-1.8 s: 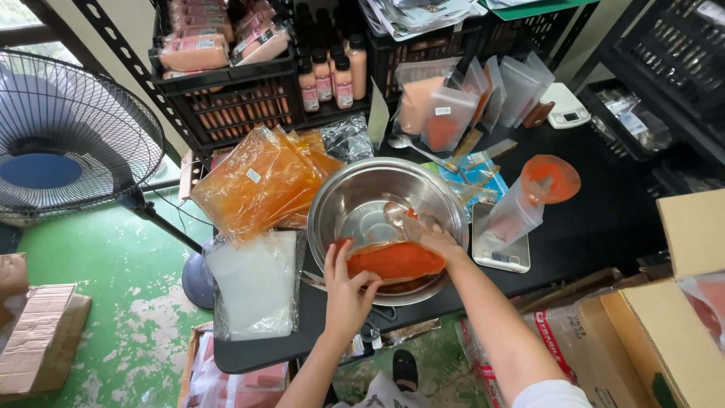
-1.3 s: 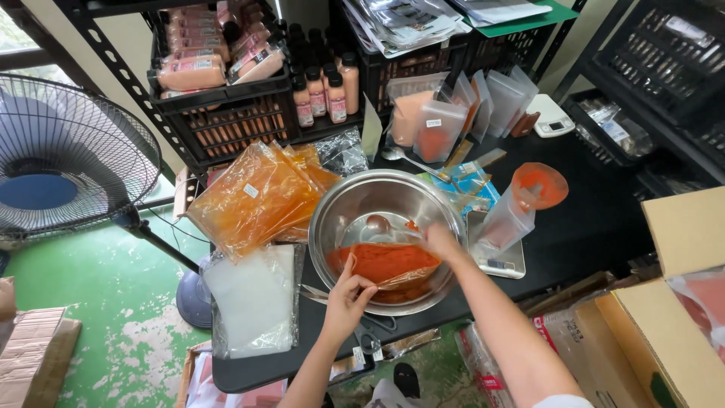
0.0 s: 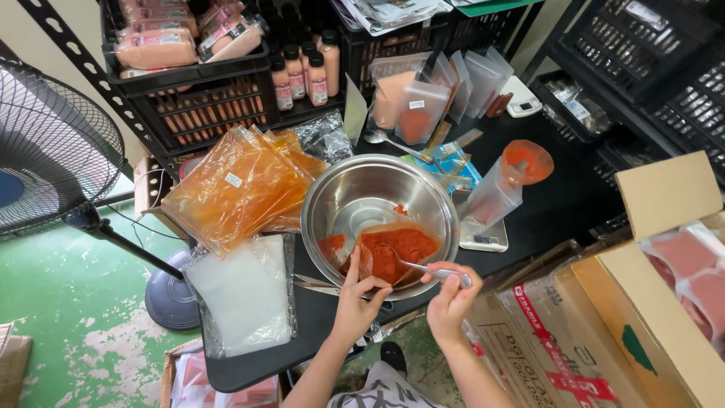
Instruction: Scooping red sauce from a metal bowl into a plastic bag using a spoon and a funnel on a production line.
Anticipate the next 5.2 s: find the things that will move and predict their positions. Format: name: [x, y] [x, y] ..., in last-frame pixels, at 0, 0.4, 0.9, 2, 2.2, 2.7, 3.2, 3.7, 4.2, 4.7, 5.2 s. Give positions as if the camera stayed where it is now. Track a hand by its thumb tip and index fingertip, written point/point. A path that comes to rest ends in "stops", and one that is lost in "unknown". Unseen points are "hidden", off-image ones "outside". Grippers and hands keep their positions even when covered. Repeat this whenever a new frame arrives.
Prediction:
open clear plastic bag of red powder: [392, 253] [390, 256] [393, 256] [400, 257] [400, 259] [396, 260] [399, 258] [401, 258] [405, 258] stops
long-handled metal spoon: [420, 267] [434, 266] [419, 254] [437, 242] [409, 239] [407, 240] [418, 240] [424, 253] [433, 249] [448, 249] [435, 264]
left hand: [390, 289]/[391, 291] [382, 293]/[387, 288] [387, 287]/[359, 242] [364, 262]/[348, 237] [365, 263]/[350, 237] [366, 264]/[350, 239] [368, 263]/[353, 238] [366, 262]/[354, 237] [366, 260]/[357, 237] [366, 253]/[359, 232] [367, 254]/[359, 234]
right hand: [453, 275]/[452, 272] [465, 280]/[463, 277] [458, 239]/[460, 234] [470, 224]/[471, 222] [437, 226]/[435, 224] [437, 229]/[438, 231] [445, 230]/[447, 233] [449, 241]/[451, 246] [461, 237]/[463, 243] [480, 234]/[484, 240] [466, 253]/[475, 260]

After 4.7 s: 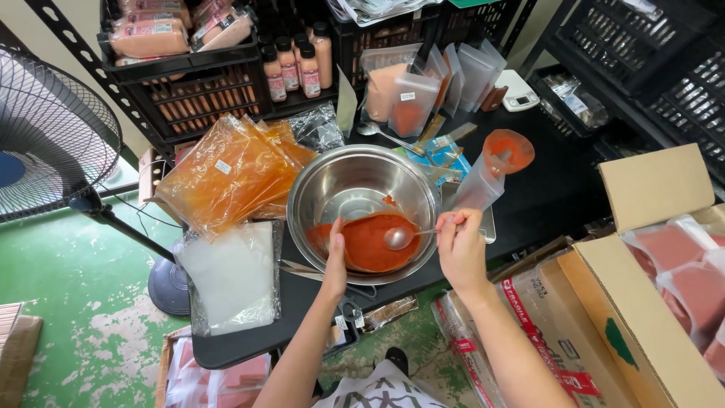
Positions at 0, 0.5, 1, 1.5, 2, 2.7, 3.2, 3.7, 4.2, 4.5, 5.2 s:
long-handled metal spoon: [423, 232] [407, 246] [390, 245] [396, 245] [404, 261] [366, 285] [382, 267] [391, 259] [408, 239] [415, 236] [377, 211]
right hand: [450, 217]/[454, 223] [434, 233]/[443, 241] [409, 242]/[416, 251] [415, 241]/[424, 247] [395, 286]/[396, 284] [364, 312]/[362, 305] [388, 294]/[382, 285] [397, 274]/[390, 275] [445, 214]/[451, 216] [421, 198]/[425, 191] [377, 222]/[371, 202]

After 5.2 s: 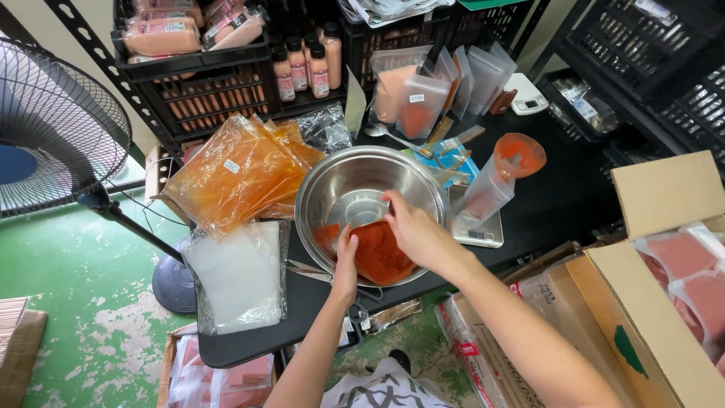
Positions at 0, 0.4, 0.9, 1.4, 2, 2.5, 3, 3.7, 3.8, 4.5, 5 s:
long-handled metal spoon: [389, 212] [412, 228] [387, 240] [408, 232] [410, 251] [415, 259] [395, 269] [395, 275] [387, 272] [388, 274] [407, 262]
left hand: [356, 232]/[349, 223] [351, 232]/[346, 220] [348, 260]/[350, 235] [356, 259]/[347, 240] [327, 241]/[333, 234] [338, 247]/[339, 233] stops
right hand: [389, 222]/[382, 202] [425, 217]/[420, 205] [404, 232]/[400, 226] [434, 224]/[422, 221] [437, 252]/[431, 251] [454, 286]/[456, 282] [420, 291]/[421, 285] [414, 303]/[414, 297] [406, 298]/[404, 294] [403, 299]/[401, 296] [443, 282]/[452, 283]

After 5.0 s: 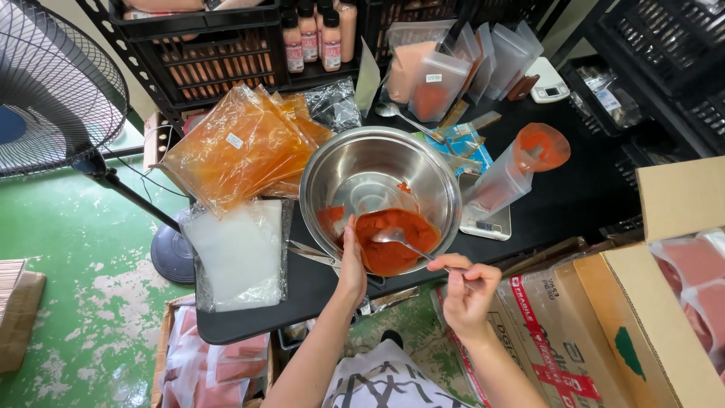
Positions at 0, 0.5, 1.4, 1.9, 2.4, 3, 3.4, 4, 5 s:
long-handled metal spoon: [420, 253] [416, 258] [414, 250] [395, 264] [394, 256] [409, 249] [394, 265] [409, 272] [453, 259]
left hand: [347, 228]/[351, 215] [348, 221]/[353, 210] [342, 216]/[362, 202] [340, 214]/[352, 196] [338, 215]/[347, 196] [331, 215]/[348, 198] [334, 213]/[345, 194] [335, 230]/[348, 214] [333, 226]/[349, 212]
right hand: [457, 276]/[467, 277] [454, 261]/[460, 268] [442, 270]/[443, 268] [423, 291]/[421, 288] [421, 278]/[417, 273] [438, 264]/[436, 264] [418, 287]/[414, 283] [431, 297]/[430, 294] [493, 265]/[494, 265]

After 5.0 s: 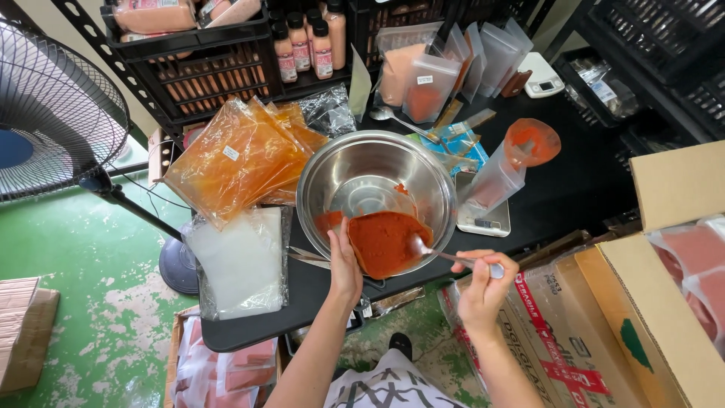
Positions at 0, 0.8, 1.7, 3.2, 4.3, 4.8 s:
long-handled metal spoon: [446, 256] [406, 260] [389, 263] [399, 254] [380, 263] [400, 257]
left hand: [328, 230]/[344, 215] [333, 229]/[345, 212] [332, 226]/[338, 209] [333, 222]/[353, 203] [334, 218]/[341, 201] [331, 220]/[342, 199]
right hand: [486, 260]/[487, 260] [443, 278]/[443, 272] [418, 285]/[412, 282] [414, 279]/[406, 278] [398, 295]/[394, 283] [416, 284]/[408, 286]

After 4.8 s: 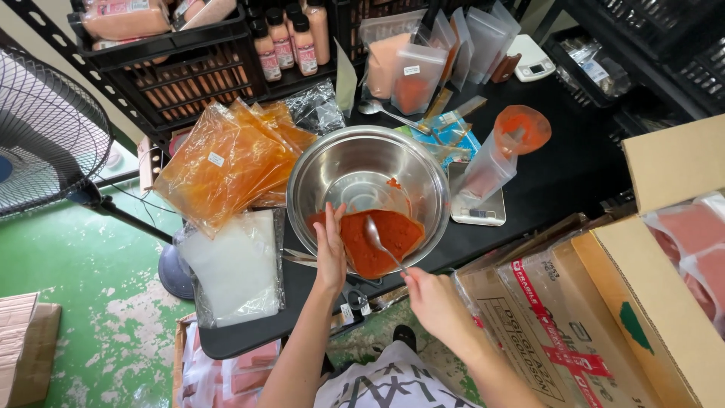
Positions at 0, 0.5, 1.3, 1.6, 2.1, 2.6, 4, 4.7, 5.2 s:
long-handled metal spoon: [391, 256] [374, 264] [424, 272] [421, 270] [428, 261] [421, 275] [389, 260] [413, 262] [407, 237]
right hand: [408, 283]/[400, 285] [395, 293]/[387, 281] [445, 288]/[432, 298] [437, 288]/[425, 293] [442, 275]/[435, 281] [439, 287]/[429, 292] [407, 281]/[403, 274] [428, 274]/[428, 269] [422, 244]/[433, 256]

